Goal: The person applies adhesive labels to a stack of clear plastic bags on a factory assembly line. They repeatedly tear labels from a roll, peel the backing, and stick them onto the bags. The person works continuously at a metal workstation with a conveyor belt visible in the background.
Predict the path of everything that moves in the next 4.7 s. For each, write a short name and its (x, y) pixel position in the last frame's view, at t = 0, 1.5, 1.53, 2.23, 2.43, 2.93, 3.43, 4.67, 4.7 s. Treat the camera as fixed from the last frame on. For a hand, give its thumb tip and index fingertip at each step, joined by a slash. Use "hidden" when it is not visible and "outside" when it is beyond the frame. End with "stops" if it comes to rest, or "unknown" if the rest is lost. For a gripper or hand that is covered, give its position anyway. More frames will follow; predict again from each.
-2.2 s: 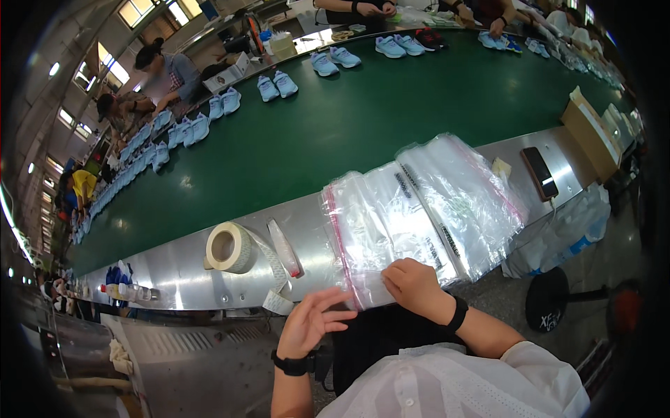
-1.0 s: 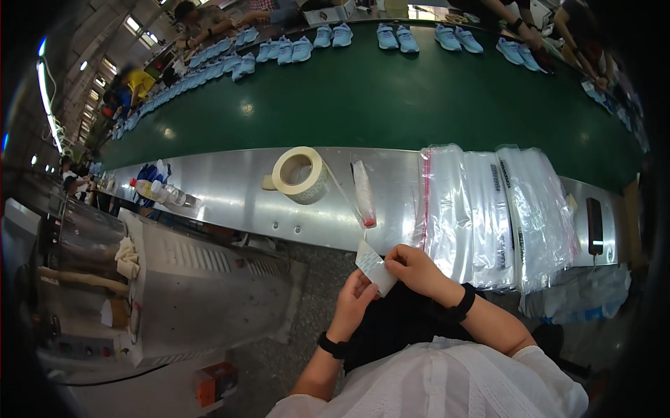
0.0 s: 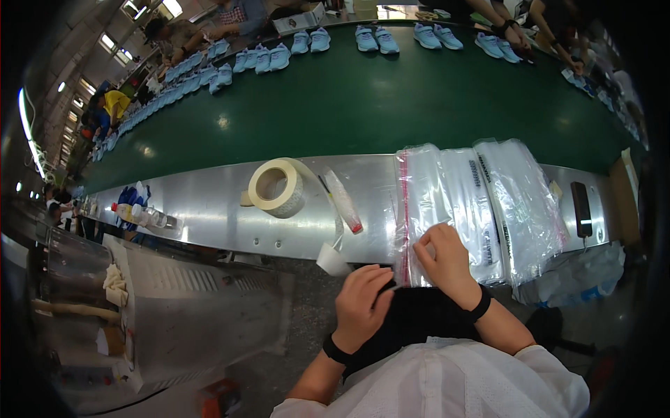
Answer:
clear plastic bag with red seal: (448, 212) (448, 201) (450, 200) (444, 212) (458, 211) (517, 212) (522, 207) stops
left hand: (386, 289)/(384, 271) (437, 206)/(451, 208) (443, 208)/(451, 210) (348, 267)/(360, 260) (312, 281)/(295, 267) (320, 270)/(315, 260) (314, 265)/(332, 268) (369, 309)/(369, 297) (368, 307)/(368, 296)
right hand: (414, 251)/(423, 247) (476, 229)/(471, 233) (479, 228)/(474, 233) (438, 262)/(438, 249) (512, 219)/(505, 219) (548, 250)/(552, 242) (344, 247)/(339, 253) (372, 310)/(370, 305) (371, 310)/(369, 305)

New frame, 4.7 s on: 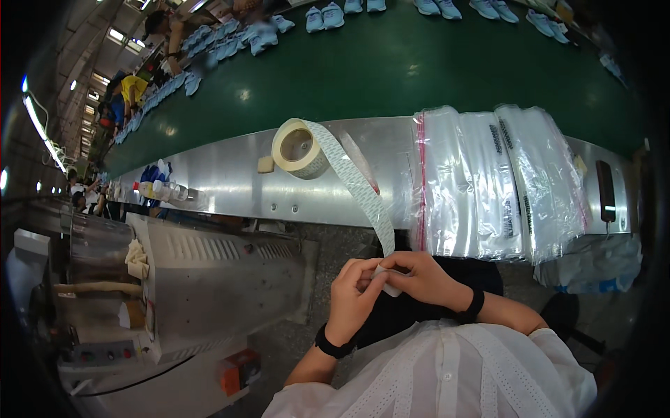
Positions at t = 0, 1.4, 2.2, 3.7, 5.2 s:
clear plastic bag with red seal: (466, 185) (465, 176) (467, 177) (511, 163) (543, 182)
left hand: (381, 274)/(381, 262) (446, 256)/(438, 216) (445, 228)/(440, 209) (423, 220)/(416, 204) (370, 255)/(375, 250)
right hand: (384, 277)/(383, 271) (448, 202)/(463, 189) (485, 193)/(485, 198) (556, 193)/(547, 192) (380, 255)/(385, 255)

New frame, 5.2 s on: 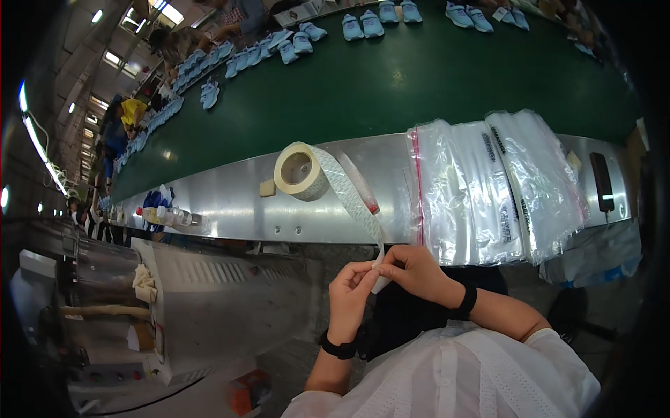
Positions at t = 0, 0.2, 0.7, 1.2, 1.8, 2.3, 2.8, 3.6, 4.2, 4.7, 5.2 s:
roll of white labels with backing strip: (303, 171) (301, 171) (302, 168) (302, 171) (302, 171) (302, 171) (302, 171) (302, 171) (300, 172) (288, 176) (289, 175)
clear plastic bag with red seal: (464, 194) (464, 194) (464, 194) (462, 182) (460, 190) (458, 183) (464, 181) (542, 163) (538, 183) stops
small white label: (376, 266) (373, 269) (341, 256) hidden hidden (459, 196) (473, 200) hidden hidden hidden hidden
left hand: (371, 270)/(376, 266) (364, 264)/(369, 258) (337, 258)/(343, 251) (438, 269)/(434, 236) (431, 267)/(431, 240) (448, 186)/(469, 189) (474, 179)/(486, 185) (324, 266)/(319, 258) (360, 260)/(370, 265) (287, 210)/(293, 209) (387, 298)/(385, 284)
right hand: (381, 270)/(386, 269) (382, 269)/(383, 266) (390, 266)/(395, 264) (441, 211)/(457, 196) (456, 202)/(459, 196) (481, 197)/(477, 206) (482, 220)/(483, 204) (581, 216)/(577, 217) (386, 271)/(385, 269) (411, 310)/(420, 307) (393, 294)/(395, 293)

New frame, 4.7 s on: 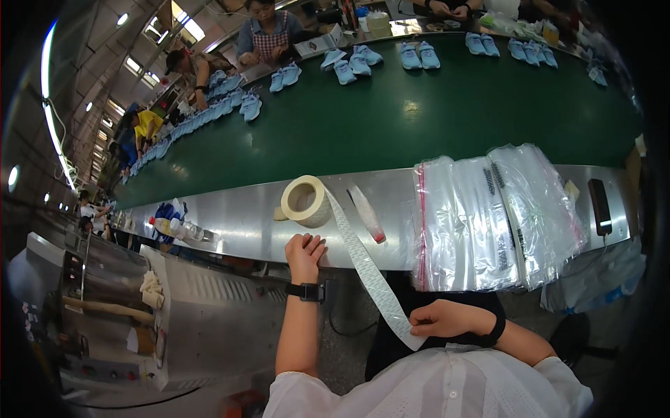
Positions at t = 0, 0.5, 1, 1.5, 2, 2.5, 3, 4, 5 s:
small white label: hidden (389, 313) (361, 307) (377, 313) (381, 327) (374, 316) (367, 305) hidden hidden
small white label: hidden hidden hidden hidden hidden (381, 297) (365, 268) hidden hidden
left hand: (300, 234)/(306, 234) (390, 319)/(389, 306) (354, 304)/(362, 297) (365, 306)/(376, 291) (371, 326)/(372, 306) (381, 326)/(383, 307) (362, 301)/(359, 272) (443, 282)/(423, 247) (438, 281)/(418, 252)
right hand: (412, 331)/(421, 328) (397, 315)/(398, 314) (408, 310)/(411, 308) (397, 309)/(395, 305) (394, 298)/(396, 297) (387, 298)/(392, 300) (432, 282)/(440, 279) (446, 240)/(457, 231) (450, 236)/(455, 231)

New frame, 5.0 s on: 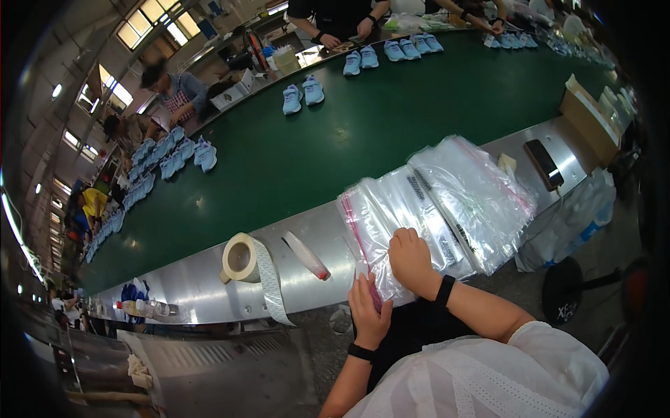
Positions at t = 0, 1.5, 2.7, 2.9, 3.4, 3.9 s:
clear plastic bag with red seal: (398, 230) (393, 233) (471, 200) stops
small white label: hidden (346, 278) hidden hidden (365, 256) (406, 228)
left hand: (392, 297)/(363, 276) (331, 274)/(376, 274) (389, 303)/(369, 276) (386, 300)/(371, 275) (356, 253)/(376, 243) (415, 225)/(419, 224)
right hand: (392, 251)/(395, 245) (416, 261)/(411, 251) (385, 256)/(391, 246) (389, 251)/(392, 245) (397, 242)/(397, 244) (419, 232)/(415, 234)

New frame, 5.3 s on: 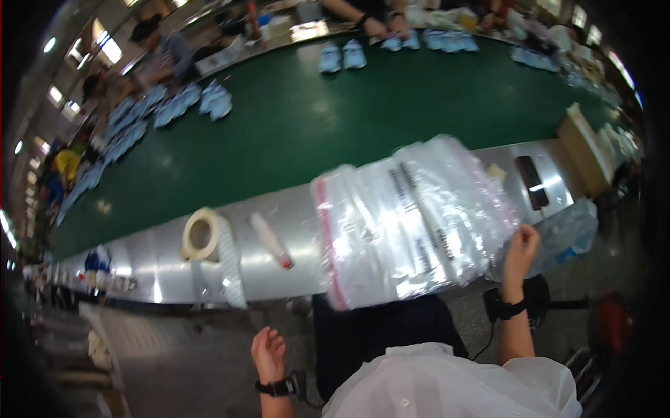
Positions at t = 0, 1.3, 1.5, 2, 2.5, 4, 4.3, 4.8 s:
roll of white labels with backing strip: (206, 235) (196, 246) (203, 240) (202, 243) (203, 240) (208, 237) stops
small white label: hidden hidden hidden (317, 329) (298, 331) hidden (306, 280) (316, 257)
small white label: hidden hidden hidden hidden hidden (320, 286) (329, 268) (347, 232)
left hand: (262, 332)/(267, 329) (206, 262)/(210, 257) (255, 309)/(251, 297) (313, 335)/(316, 327) (285, 330)/(305, 313) (307, 287)/(312, 269) (295, 278)/(302, 258) (306, 250)/(330, 229)
right hand: (518, 234)/(521, 227) (352, 345)/(353, 339) (351, 343)/(352, 338) (326, 334)/(332, 331) (334, 338)/(332, 331) (370, 299)/(364, 291) (341, 288)/(353, 273) (349, 276)/(352, 271)

